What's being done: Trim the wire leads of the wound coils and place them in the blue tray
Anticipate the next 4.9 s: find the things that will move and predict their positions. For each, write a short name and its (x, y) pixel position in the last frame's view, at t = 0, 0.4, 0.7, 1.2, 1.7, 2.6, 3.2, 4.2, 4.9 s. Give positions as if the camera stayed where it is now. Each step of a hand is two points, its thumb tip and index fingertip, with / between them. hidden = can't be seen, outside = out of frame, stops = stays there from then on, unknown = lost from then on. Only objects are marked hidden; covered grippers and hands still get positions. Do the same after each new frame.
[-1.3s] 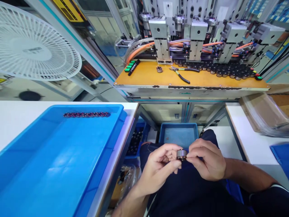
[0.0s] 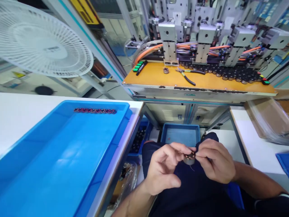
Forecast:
copper-wound stator coil: (190, 158) (191, 171) (187, 158) (190, 166) (189, 156) (187, 155) (183, 152) (189, 147) (185, 147)
left hand: (178, 186)/(174, 167) (188, 172)/(194, 170) (187, 176)/(181, 165) (185, 168)/(193, 167) (173, 179)/(171, 161) (189, 170)/(177, 155) (182, 163)/(177, 155) (187, 154)/(192, 143) (183, 156)/(189, 153)

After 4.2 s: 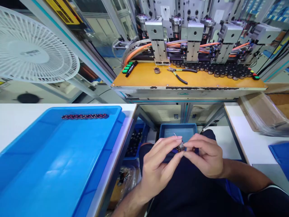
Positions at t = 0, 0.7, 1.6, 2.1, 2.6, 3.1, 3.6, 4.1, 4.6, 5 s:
copper-wound stator coil: (182, 147) (177, 148) (144, 149) (150, 143) (157, 143) (157, 143) (158, 144) (162, 149) stops
green and black cutting pliers: (178, 74) (178, 74) (176, 74) (194, 126) (186, 156) (185, 156) (187, 149) (194, 153) (194, 162) (191, 164)
left hand: (181, 154)/(184, 143) (177, 157)/(181, 154) (144, 155)/(144, 153) (151, 150)/(151, 147) (158, 149)/(159, 145) (159, 149)/(160, 147) (159, 150)/(158, 148) (163, 153)/(158, 148) (163, 153)/(164, 149) (162, 156)/(154, 151)
right hand: (186, 152)/(183, 149) (185, 144)/(187, 152) (171, 82)/(176, 76) (196, 133)/(183, 119) (192, 171)/(174, 148) (189, 170)/(172, 150) (188, 163)/(175, 146) (197, 167)/(183, 150) (203, 181)/(182, 157) (200, 183)/(178, 158)

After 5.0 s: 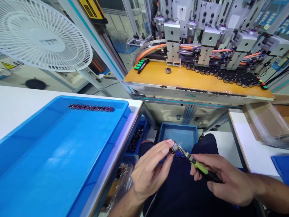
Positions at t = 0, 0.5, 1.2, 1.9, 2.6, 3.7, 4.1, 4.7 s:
copper-wound stator coil: (173, 148) (173, 149) (167, 144) (96, 162) (109, 112) (115, 111) (118, 110) (118, 110)
copper-wound stator coil: (168, 71) (168, 71) (168, 71) (168, 71) (168, 71) (168, 71) (168, 72) (169, 145)
green and black cutting pliers: (199, 166) (198, 165) (199, 147) (188, 76) (187, 76) (184, 76) (186, 76) (190, 77)
left hand: (170, 155)/(168, 149) (167, 156)/(165, 151) (167, 151)/(157, 138) (94, 161)/(101, 155) (117, 111)/(114, 110) (167, 72)/(163, 67) (174, 72)/(163, 59) (169, 151)/(146, 139)
right hand: (208, 186)/(190, 159) (207, 187)/(186, 170) (204, 156)/(190, 144) (185, 79)/(188, 75) (186, 79)/(188, 75) (183, 80)/(187, 77) unknown

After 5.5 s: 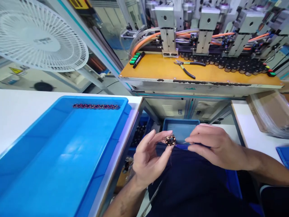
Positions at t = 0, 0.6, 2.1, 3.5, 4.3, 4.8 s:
copper-wound stator coil: (171, 141) (169, 136) (177, 147) (181, 154) (177, 159) (175, 160)
left hand: (170, 147)/(152, 132) (171, 142)/(152, 121) (177, 157)/(177, 142) (182, 163)/(182, 151) (182, 174)/(180, 152) (180, 176)/(179, 155)
right hand: (188, 150)/(184, 148) (185, 163)/(183, 157) (183, 146)/(189, 151) (186, 151)/(186, 154) (184, 158)/(186, 165) (185, 162)/(187, 168)

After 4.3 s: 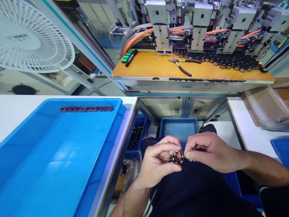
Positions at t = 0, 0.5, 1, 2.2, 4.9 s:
copper-wound stator coil: (178, 158) (176, 159) (177, 163) (180, 147) hidden
left hand: (183, 172)/(181, 151) (182, 174)/(180, 153) (178, 183)/(182, 158) (178, 156)/(180, 144) unknown
right hand: (185, 156)/(187, 163) (186, 160)/(188, 166) (188, 167)/(185, 166) (191, 147)/(188, 152) unknown

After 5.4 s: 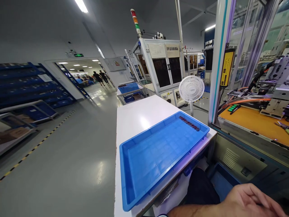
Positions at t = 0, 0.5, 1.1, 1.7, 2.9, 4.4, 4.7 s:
copper-wound stator coil: hidden outside outside outside (283, 211) (253, 188) (251, 187)

